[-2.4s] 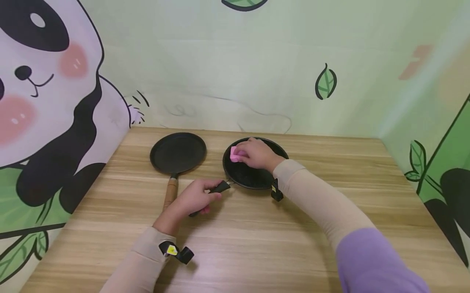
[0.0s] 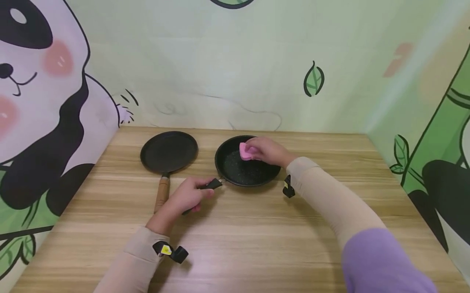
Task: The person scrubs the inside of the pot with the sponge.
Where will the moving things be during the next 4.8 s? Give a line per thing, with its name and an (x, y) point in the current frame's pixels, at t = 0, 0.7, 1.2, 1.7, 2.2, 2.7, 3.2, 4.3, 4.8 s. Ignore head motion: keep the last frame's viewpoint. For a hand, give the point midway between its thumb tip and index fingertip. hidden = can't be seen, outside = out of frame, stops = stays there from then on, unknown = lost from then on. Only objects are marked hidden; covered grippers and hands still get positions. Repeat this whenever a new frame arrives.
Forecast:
pink sponge: (245, 151) (250, 167) (237, 174) (225, 155) (244, 146) (243, 146) (242, 146) (241, 144) (250, 151)
left hand: (214, 183) (215, 183) (215, 182) (213, 181) (213, 182) (214, 183) (214, 182) (234, 194) (235, 193)
right hand: (244, 153) (249, 169) (236, 176) (226, 157) (244, 148) (242, 148) (241, 147) (240, 145) (248, 153)

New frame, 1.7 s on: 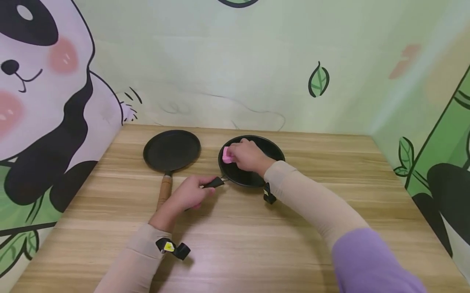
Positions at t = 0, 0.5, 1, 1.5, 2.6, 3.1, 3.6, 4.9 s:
pink sponge: (228, 155) (247, 146) (246, 146) (245, 145) (244, 144) (253, 150) (240, 164) (243, 148)
left hand: (216, 181) (216, 182) (217, 182) (217, 182) (237, 194) stops
right hand: (229, 156) (247, 148) (245, 148) (244, 147) (243, 145) (251, 152) (240, 165) (242, 151)

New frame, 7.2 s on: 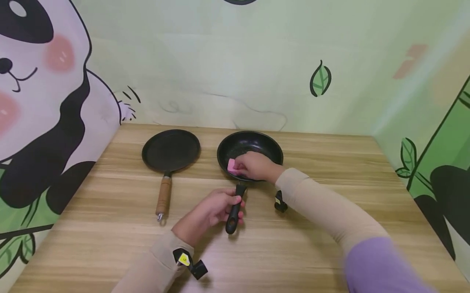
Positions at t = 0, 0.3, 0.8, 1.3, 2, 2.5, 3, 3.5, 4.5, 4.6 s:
pink sponge: (233, 167) (241, 170) (231, 154) (242, 147) (242, 147) (245, 147) (244, 147) (241, 149) (238, 170) (238, 170)
right hand: (234, 168) (241, 172) (233, 156) (242, 151) (242, 149) (244, 149) (243, 149) (240, 152) (239, 169) (239, 170)

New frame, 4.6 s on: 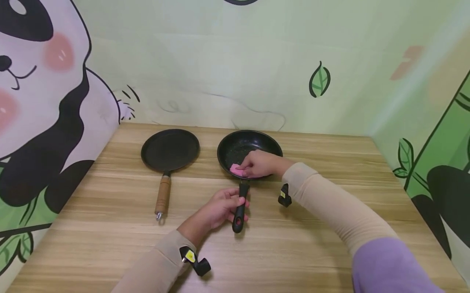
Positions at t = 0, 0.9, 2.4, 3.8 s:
pink sponge: (237, 170) (240, 151) (239, 168) (306, 155)
left hand: (243, 192) (244, 191) (244, 192) (250, 185)
right hand: (238, 170) (241, 153) (239, 170) (295, 146)

